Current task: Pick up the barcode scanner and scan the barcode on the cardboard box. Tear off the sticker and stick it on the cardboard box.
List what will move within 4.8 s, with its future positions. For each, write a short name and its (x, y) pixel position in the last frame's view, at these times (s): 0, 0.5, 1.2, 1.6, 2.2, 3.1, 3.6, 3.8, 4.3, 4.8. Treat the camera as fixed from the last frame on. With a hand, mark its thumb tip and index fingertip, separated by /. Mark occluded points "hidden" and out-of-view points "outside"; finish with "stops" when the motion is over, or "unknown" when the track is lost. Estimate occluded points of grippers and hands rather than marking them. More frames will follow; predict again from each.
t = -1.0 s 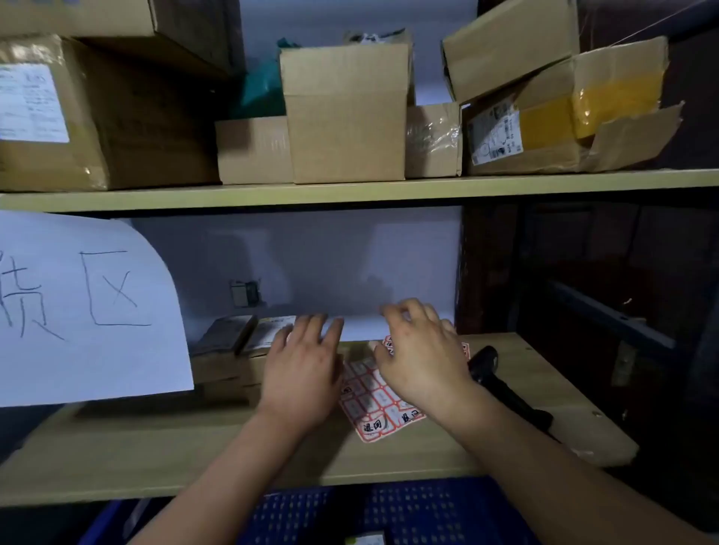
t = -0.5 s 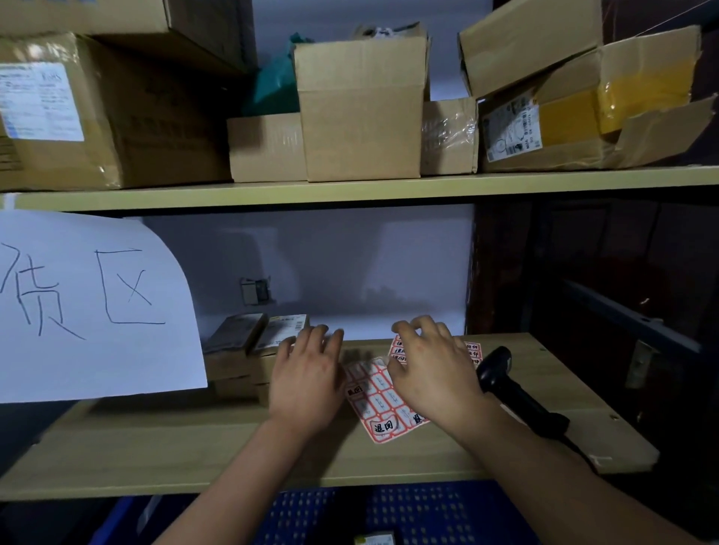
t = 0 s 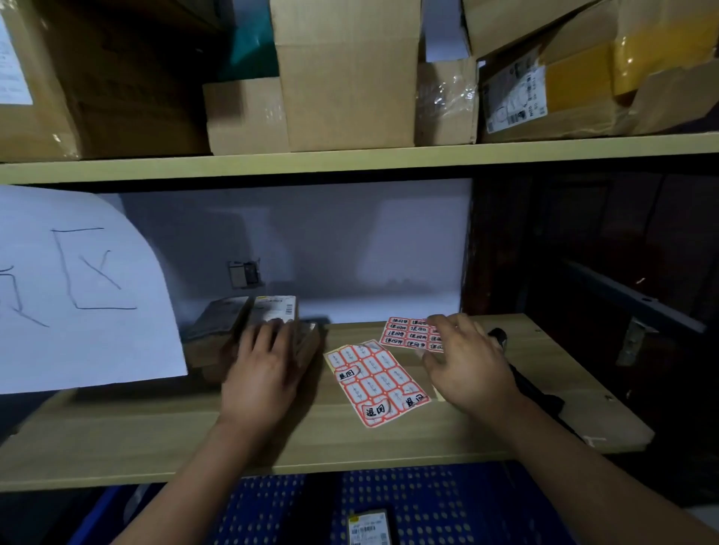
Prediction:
black barcode scanner: (521, 380) (506, 362) (469, 289) (456, 297) (458, 303) (487, 334) (510, 363) (509, 361) (519, 379) (519, 379)
small cardboard box with white shipping label: (297, 351) (372, 306) (385, 294) (382, 295) (381, 299) (365, 315) (330, 329) (322, 330) (306, 343) (312, 345)
left hand: (295, 370)/(284, 328) (372, 363)/(383, 323) (391, 356)/(403, 320) (391, 349)/(401, 322) (384, 352)/(400, 325) (368, 376)/(373, 332) (350, 383)/(336, 344) (342, 381)/(328, 345) (328, 394)/(311, 360) (334, 398)/(317, 364)
right hand: (424, 351)/(430, 322) (490, 383)/(506, 361) (438, 286)/(433, 297) (428, 289)/(429, 303) (430, 294)/(429, 305) (474, 351)/(492, 326) (503, 372)/(522, 346) (500, 367)/(520, 346) (373, 404)/(377, 399) (391, 390)/(393, 392)

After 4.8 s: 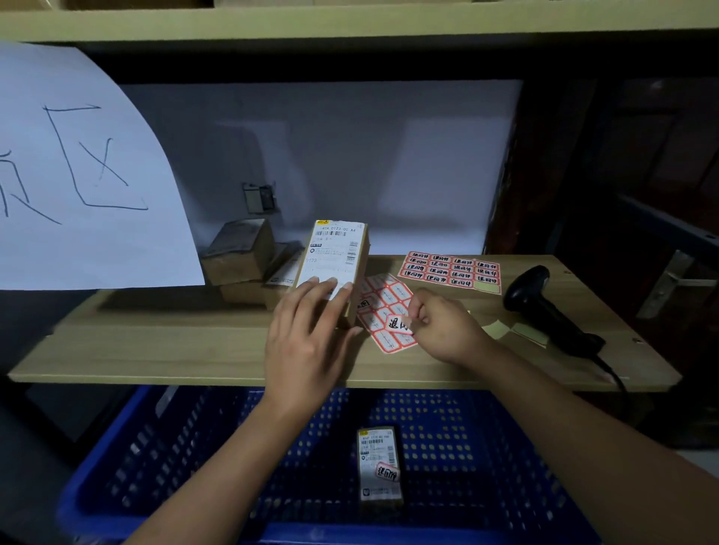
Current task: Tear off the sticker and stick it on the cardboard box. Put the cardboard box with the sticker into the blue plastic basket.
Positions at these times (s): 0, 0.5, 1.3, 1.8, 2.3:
small cardboard box with white shipping label: (333, 267) (370, 267) (370, 258) (371, 276) (377, 396)
red-bordered sticker with handwriting: (399, 325) (374, 274) (372, 266) (371, 281) (372, 402)
left hand: (353, 321)/(337, 286) (381, 325)/(364, 286) (387, 316)/(354, 260) (393, 340)/(355, 276) (395, 491)/(357, 393)
right hand: (410, 319)/(411, 321) (382, 274)/(394, 270) (381, 268)/(409, 245) (385, 279)/(409, 260) (391, 396)/(406, 332)

